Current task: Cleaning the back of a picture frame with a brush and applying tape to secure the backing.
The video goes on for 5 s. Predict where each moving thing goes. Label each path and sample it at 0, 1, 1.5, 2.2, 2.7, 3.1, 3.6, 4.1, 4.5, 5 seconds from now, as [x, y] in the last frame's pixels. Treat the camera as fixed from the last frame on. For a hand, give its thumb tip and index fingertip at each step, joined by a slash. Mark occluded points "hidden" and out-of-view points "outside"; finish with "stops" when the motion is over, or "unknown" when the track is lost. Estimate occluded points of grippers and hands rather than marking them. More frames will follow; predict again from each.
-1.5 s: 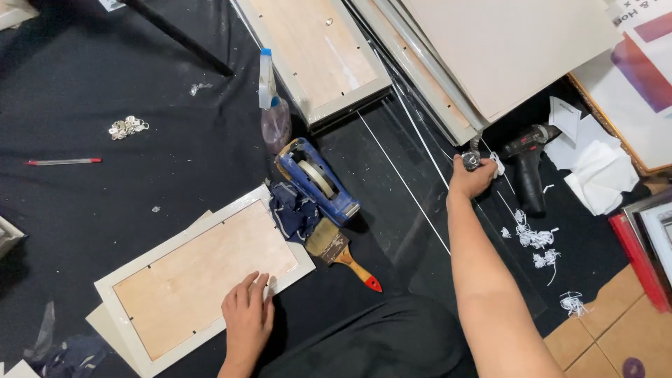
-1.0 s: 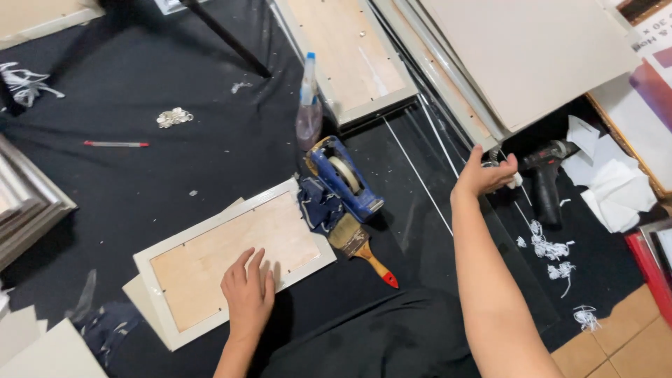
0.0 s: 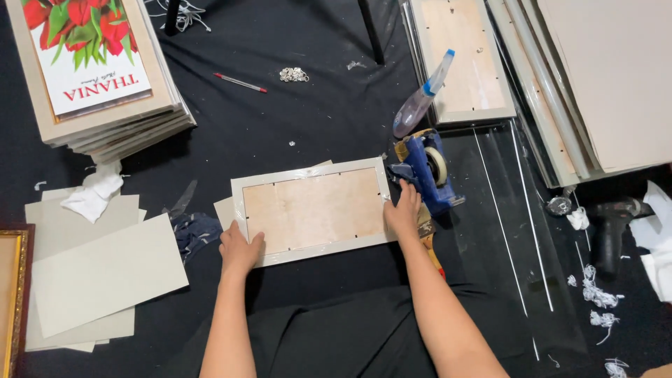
white picture frame with wooden backing: [313, 212] [302, 212] stops
paintbrush with red-tipped handle: [428, 238] [419, 221] [418, 217] [385, 174] [342, 171] [364, 167] [255, 188] [283, 212] [407, 193] [382, 203]
left hand: [260, 236]/[234, 225] [250, 230]/[224, 225] [252, 230]/[223, 223] [256, 230]/[224, 223] [254, 228]/[227, 217] [247, 221]/[225, 216] [211, 209]/[215, 211] [233, 208]/[224, 207] stops
right hand: [389, 204]/[401, 182] [413, 224]/[433, 218] [417, 225]/[425, 217] [390, 178]/[390, 169] [339, 172]/[341, 172] [368, 157]/[372, 157] [256, 180]/[257, 179] [280, 209]/[283, 206] [413, 180]/[414, 182] [379, 192]/[381, 193]

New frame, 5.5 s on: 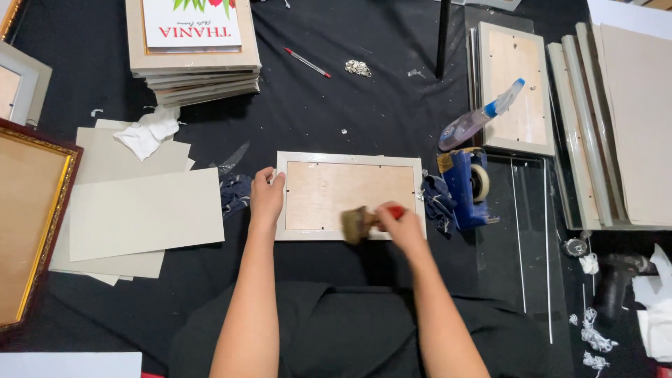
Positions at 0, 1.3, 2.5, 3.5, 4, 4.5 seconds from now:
paintbrush with red-tipped handle: [371, 220] [307, 189] [367, 165] [301, 215] [387, 218] [455, 232]
left hand: [282, 175]/[271, 172] [277, 176]/[266, 173] [288, 174]/[277, 171] [285, 178]/[273, 175] [291, 183]/[279, 179] [292, 192]/[277, 180]
right hand: [375, 210]/[378, 215] [311, 183]/[311, 180] [366, 164]/[366, 165] [296, 215]/[296, 210] [382, 218]/[382, 218] [460, 222]/[459, 225]

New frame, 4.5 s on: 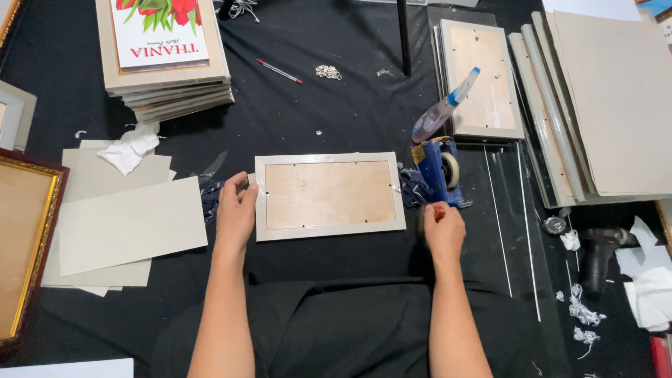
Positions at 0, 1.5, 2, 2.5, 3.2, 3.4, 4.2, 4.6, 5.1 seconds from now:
paintbrush with red-tipped handle: [428, 217] [277, 190] [282, 142] [357, 165] [411, 185] [392, 186] [275, 221] [422, 209] [411, 189]
left hand: [255, 187]/[244, 178] [241, 177]/[235, 174] [240, 177]/[234, 173] [247, 181]/[241, 178] [258, 190]/[250, 188] [262, 194]/[253, 193] [234, 176]/[246, 188] [256, 182]/[254, 190] [264, 187]/[259, 192]
right hand: [431, 207]/[432, 210] [273, 198]/[274, 192] [278, 151]/[280, 147] [362, 156]/[362, 154] [410, 182]/[413, 181] [384, 192]/[390, 193] [273, 220]/[276, 218] [428, 199]/[430, 202] [416, 183]/[416, 184]

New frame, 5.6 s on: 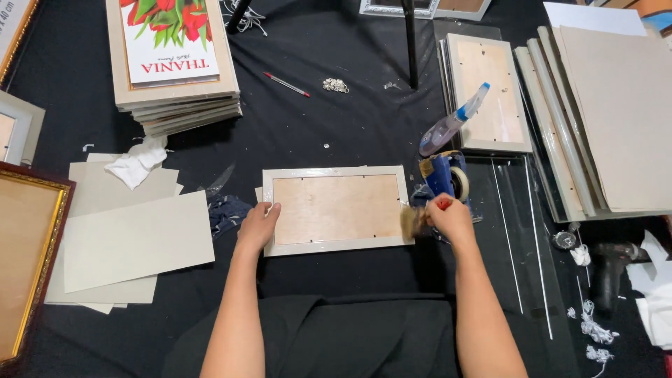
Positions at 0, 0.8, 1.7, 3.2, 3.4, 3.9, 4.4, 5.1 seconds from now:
paintbrush with red-tipped handle: [422, 216] [424, 182] [384, 195] [421, 219] [418, 200] [420, 179] [425, 188] [417, 183]
left hand: [279, 204]/[270, 207] [273, 205]/[263, 206] [244, 188]/[247, 187] [262, 203]/[260, 202] [268, 206]/[266, 204] stops
right hand: [429, 205]/[427, 209] [430, 177]/[430, 178] [388, 188]/[389, 186] [426, 208]/[426, 208] [424, 195]/[424, 195] [429, 176]/[425, 178] [430, 182]/[428, 186] [431, 177]/[429, 177]

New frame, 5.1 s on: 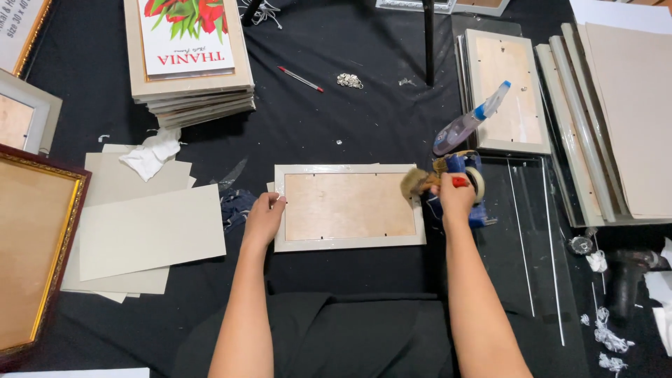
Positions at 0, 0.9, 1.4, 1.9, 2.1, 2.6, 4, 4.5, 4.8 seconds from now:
paintbrush with red-tipped handle: [429, 183] [278, 188] [450, 202] [277, 234] [331, 233] [448, 198] [440, 217] stops
left hand: [284, 200]/[277, 198] [232, 187]/[245, 193] [250, 188]/[263, 194] [241, 189]/[254, 194] [245, 187]/[258, 191] [277, 198]/[273, 200] [294, 212]/[273, 207] [274, 201]/[262, 211] [265, 208]/[263, 204]
right hand: [444, 177]/[442, 177] [281, 182]/[282, 184] [454, 191]/[454, 194] [276, 226]/[277, 229] [334, 224]/[336, 224] [444, 204]/[442, 200] [406, 219]/[421, 212] [413, 211]/[415, 211] [417, 208]/[419, 205]

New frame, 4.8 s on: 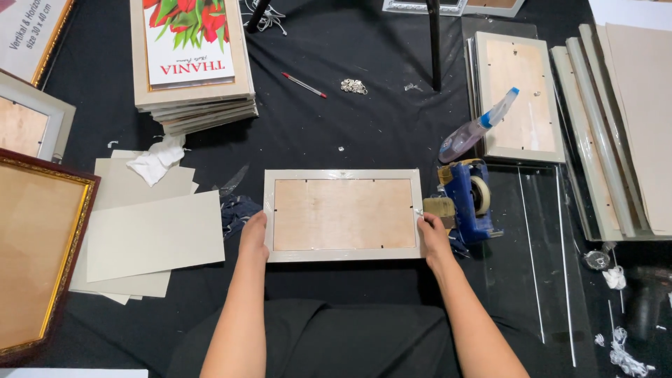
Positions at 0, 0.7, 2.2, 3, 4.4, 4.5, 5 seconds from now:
white picture frame with wooden backing: [343, 214] [343, 199] [344, 213] [348, 213] stops
dark blue cloth with white stitching: [455, 238] hidden [377, 193] [311, 193] [309, 191] [299, 192] [344, 194]
left hand: [264, 214]/[263, 210] [254, 181]/[244, 181] [250, 191]/[261, 202] [239, 189]/[266, 189] [241, 187]/[266, 194] stops
right hand: [420, 217]/[423, 213] [429, 208]/[434, 200] [358, 193]/[359, 180] [308, 198]/[296, 183] [290, 204]/[283, 186] [284, 204]/[275, 187] [324, 201]/[326, 185]

